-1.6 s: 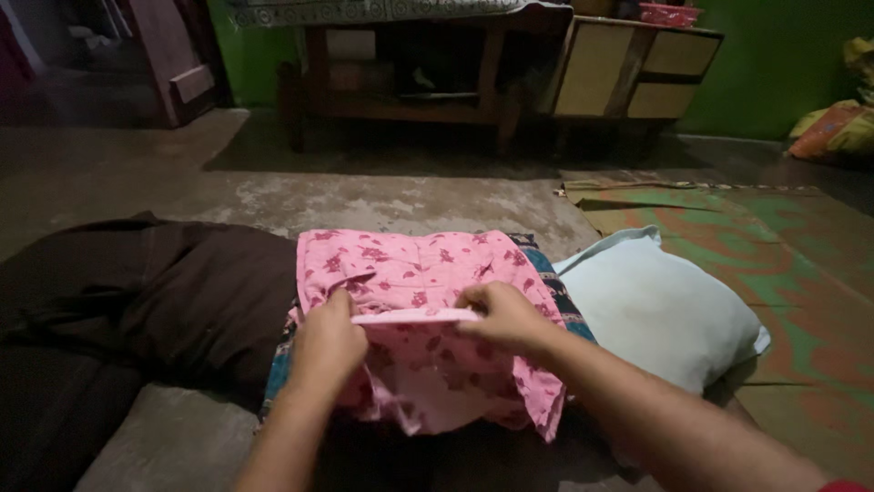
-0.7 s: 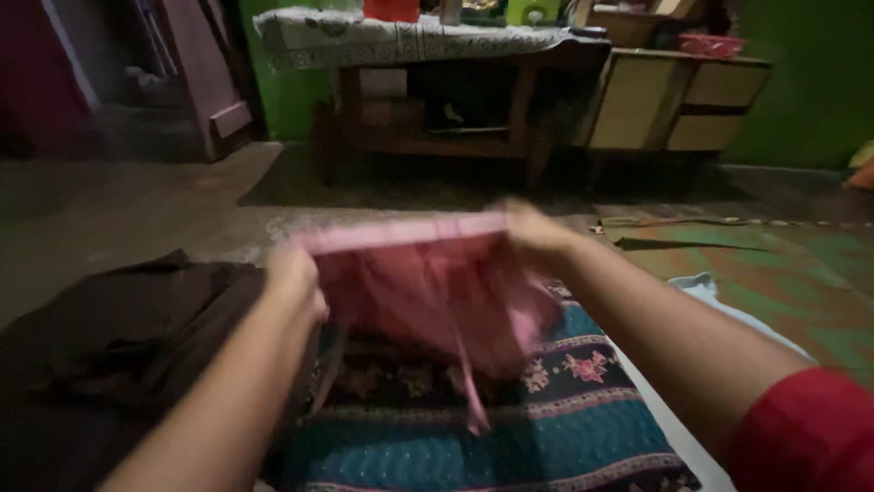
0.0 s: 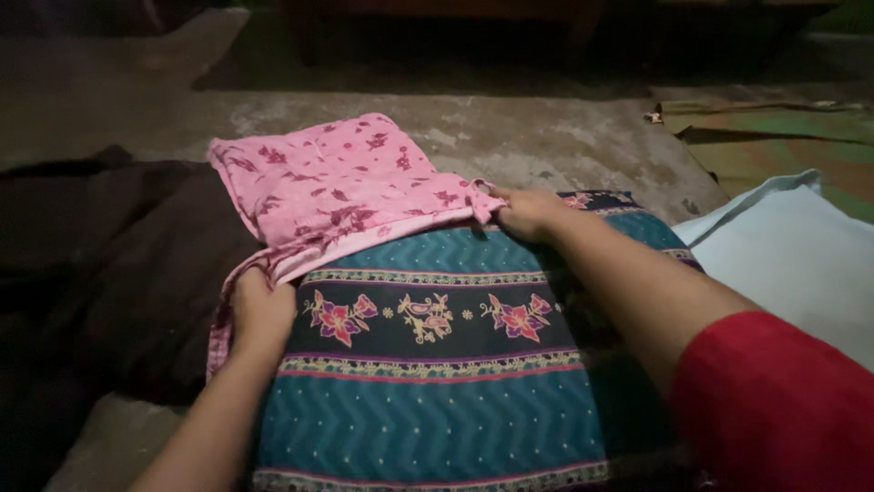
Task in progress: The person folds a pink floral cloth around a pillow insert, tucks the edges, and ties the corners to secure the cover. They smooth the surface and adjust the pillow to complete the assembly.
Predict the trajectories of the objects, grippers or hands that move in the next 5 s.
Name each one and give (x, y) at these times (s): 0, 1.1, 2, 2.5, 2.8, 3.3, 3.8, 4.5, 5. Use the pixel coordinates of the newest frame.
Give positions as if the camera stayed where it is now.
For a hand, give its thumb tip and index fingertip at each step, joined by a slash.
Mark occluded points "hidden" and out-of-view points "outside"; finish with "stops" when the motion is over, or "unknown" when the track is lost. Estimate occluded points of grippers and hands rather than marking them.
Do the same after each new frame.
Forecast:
pink floral pillowcase: (335, 191) (328, 196) (310, 199) (300, 228) (283, 247) (303, 214) (346, 232) (359, 227) (339, 228)
teal and black patterned pillow: (451, 355) (451, 361) (434, 370) (464, 483) outside outside outside outside (514, 460)
left hand: (281, 278)/(267, 251) (270, 249)/(283, 241) (256, 258)/(243, 240) (215, 300)/(217, 278) (200, 334)/(197, 317) (274, 330)/(281, 293) (265, 336)/(302, 286) (263, 295)/(293, 248) (285, 340)/(279, 300)
right hand: (501, 212)/(490, 190) (442, 203)/(440, 202) (431, 203)/(441, 229) (429, 207)/(450, 227) (444, 202)/(474, 196) (397, 302)/(423, 217) (370, 306)/(391, 238) (304, 355)/(359, 306) (478, 186)/(519, 203)

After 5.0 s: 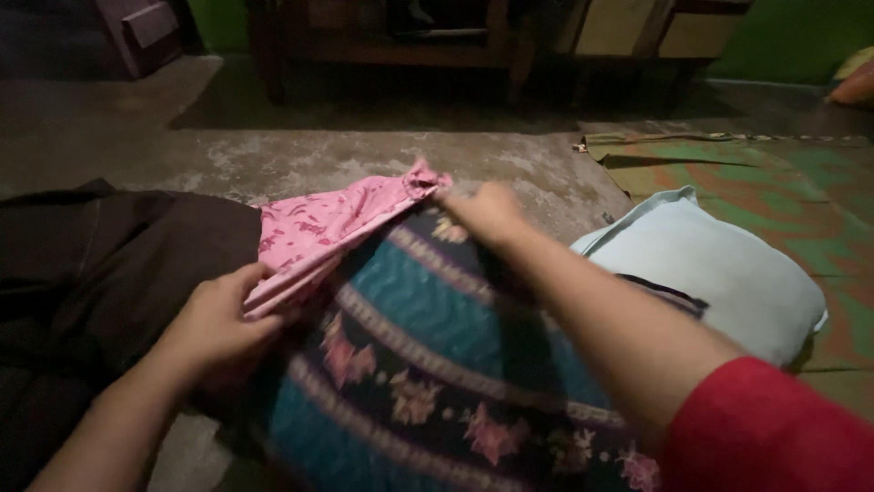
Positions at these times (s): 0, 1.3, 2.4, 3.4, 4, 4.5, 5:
pink floral pillowcase: (328, 230) (326, 234) (353, 244) (302, 236) (330, 238) (404, 250) (419, 250)
teal and black patterned pillow: (457, 362) (518, 350) (515, 362) (509, 348) (519, 351) (546, 405) (528, 423)
left hand: (286, 317)/(279, 288) (283, 352)/(286, 319) (391, 324)/(392, 296) (394, 221)/(382, 219) (465, 220)/(449, 216) (582, 264)/(583, 252) (486, 303)/(462, 268)
right hand: (436, 197)/(470, 211) (339, 348)/(354, 294) (457, 301)/(483, 249) (459, 234)/(487, 254) (502, 266)/(525, 268) (524, 286)/(534, 286) (540, 287)/(553, 257)

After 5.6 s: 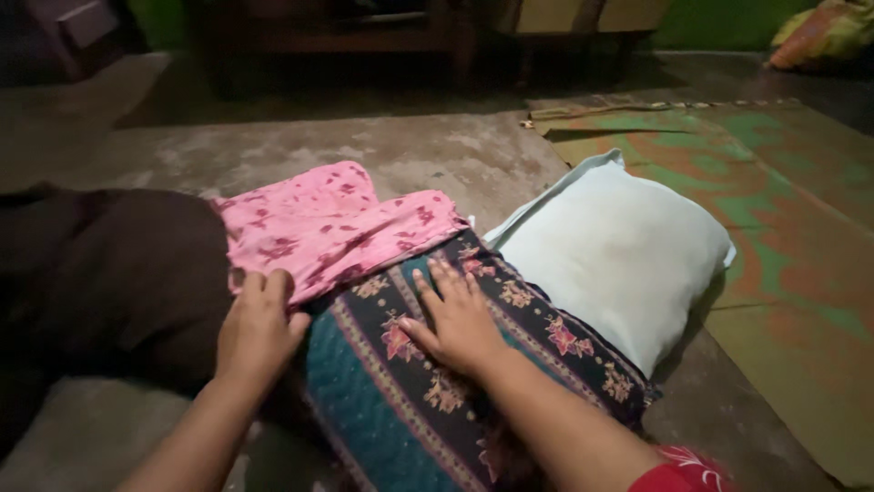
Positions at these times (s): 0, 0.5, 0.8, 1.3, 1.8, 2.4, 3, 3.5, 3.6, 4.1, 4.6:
pink floral pillowcase: (328, 230) (306, 231) (316, 230) (323, 221) (335, 230) (320, 240) (345, 245) (368, 248) (365, 248) (357, 249) (359, 243)
teal and black patterned pillow: (457, 369) (449, 366) (466, 357) (483, 346) (464, 372) (462, 371) (476, 381) (461, 399) (448, 402) (447, 389) (455, 391)
left hand: (303, 316)/(284, 286) (250, 302)/(240, 304) (263, 293)/(264, 287) (323, 288)/(303, 283) (358, 289)/(355, 275) (440, 225)/(434, 233) (487, 239)/(477, 239) (510, 283)/(505, 280) (503, 281)/(496, 275) (466, 279)/(456, 249) (453, 276)/(451, 268)
right hand: (404, 323)/(419, 272) (276, 393)/(322, 290) (292, 348)/(329, 291) (326, 312)/(351, 280) (443, 274)/(460, 244) (452, 280)/(467, 247) (453, 289)/(472, 263) (488, 278)/(477, 268) (456, 296)/(468, 284) (469, 277)/(485, 264) (482, 255)/(476, 243)

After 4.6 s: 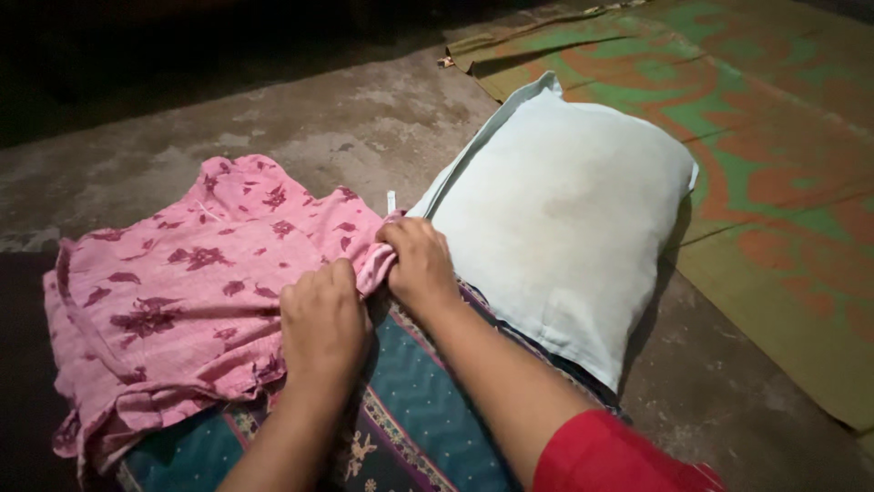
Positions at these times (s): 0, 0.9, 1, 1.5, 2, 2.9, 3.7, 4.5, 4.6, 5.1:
pink floral pillowcase: (212, 280) (259, 287) (260, 286) (259, 278) (267, 269) (220, 265) (215, 289) (217, 280) (223, 281) (231, 294)
teal and black patterned pillow: (382, 417) (382, 417) (382, 417) (380, 409) (363, 414) (307, 404) (340, 418) (336, 434) (344, 432) (356, 429)
left hand: (351, 294)/(347, 284) (323, 348)/(321, 332) (290, 342)/(286, 327) (121, 408)/(103, 390) (143, 366)/(148, 352) (116, 399)/(122, 414) (176, 408)/(183, 391) (170, 397)/(154, 371) (166, 397)/(153, 373) (242, 357)/(253, 307)
right hand: (390, 254)/(381, 240) (424, 312)/(418, 305) (427, 315)/(417, 305) (207, 410)/(216, 356) (167, 478)/(184, 435) (91, 365)/(112, 359) (209, 405)/(242, 349) (223, 384)/(245, 332) (237, 369)/(268, 336) (338, 315)/(365, 264)

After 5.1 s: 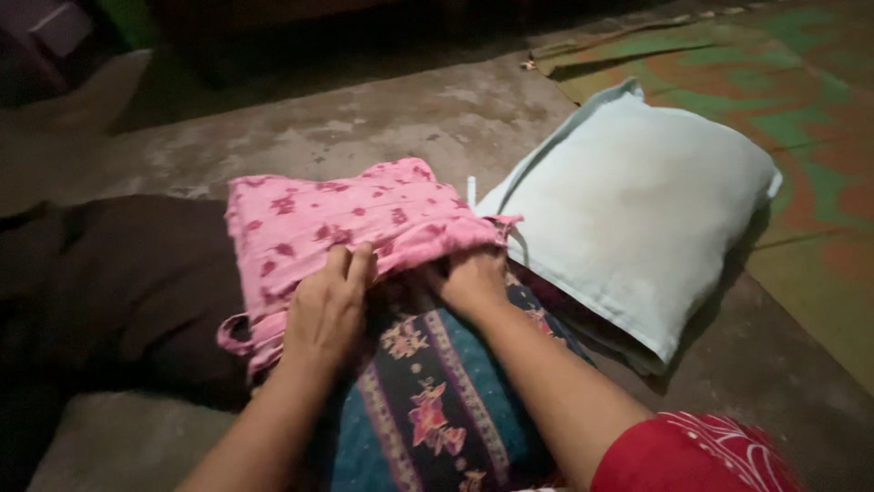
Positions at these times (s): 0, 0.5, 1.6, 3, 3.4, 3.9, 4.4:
pink floral pillowcase: (348, 232) (343, 236) (359, 229) (390, 224) (385, 223) (402, 227) (437, 214)
teal and black patterned pillow: (423, 369) (441, 363) (473, 353) (486, 341) (485, 331) (485, 345) (485, 345)
left hand: (351, 283)/(363, 245) (433, 243)/(432, 239) (507, 220)/(504, 216) (535, 222)/(535, 205) (439, 246)/(438, 242) (483, 291)/(460, 266) (445, 270)/(446, 252)
right hand: (419, 269)/(445, 230) (468, 271)/(483, 254) (506, 226)/(508, 215) (546, 230)/(546, 223) (523, 233)/(534, 208) (527, 252)/(514, 232) (530, 258)/(531, 246)

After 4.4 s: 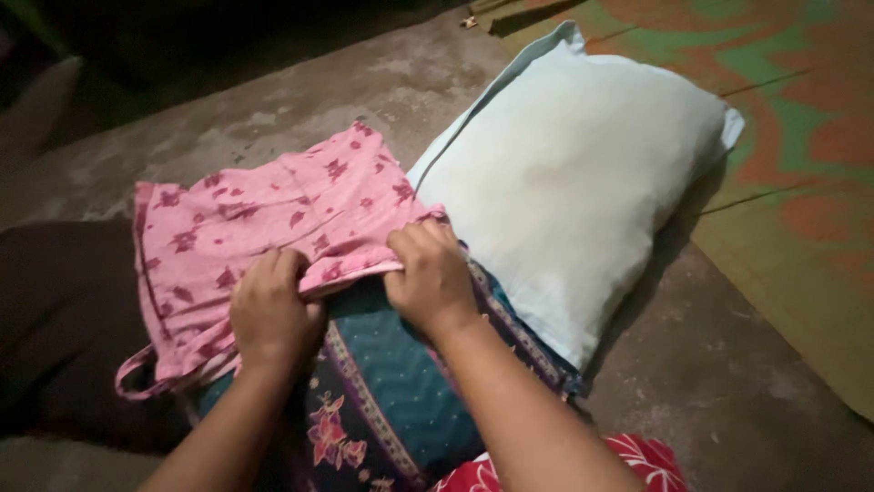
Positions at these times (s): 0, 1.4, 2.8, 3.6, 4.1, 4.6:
pink floral pillowcase: (273, 232) (265, 220) (213, 191) (212, 221) (200, 248) (226, 241)
teal and black patterned pillow: (362, 362) (319, 363) (269, 309) (284, 344) (310, 361) (335, 349)
left hand: (305, 290)/(301, 270) (180, 314)/(199, 305) (154, 282)/(164, 272) (141, 323)/(112, 312) (200, 342)/(198, 305) (292, 283)/(288, 264)
right hand: (393, 265)/(392, 251) (227, 326)/(277, 252) (133, 235)/(173, 242) (219, 320)/(254, 267) (250, 331)/(273, 288) (396, 271)/(421, 249)

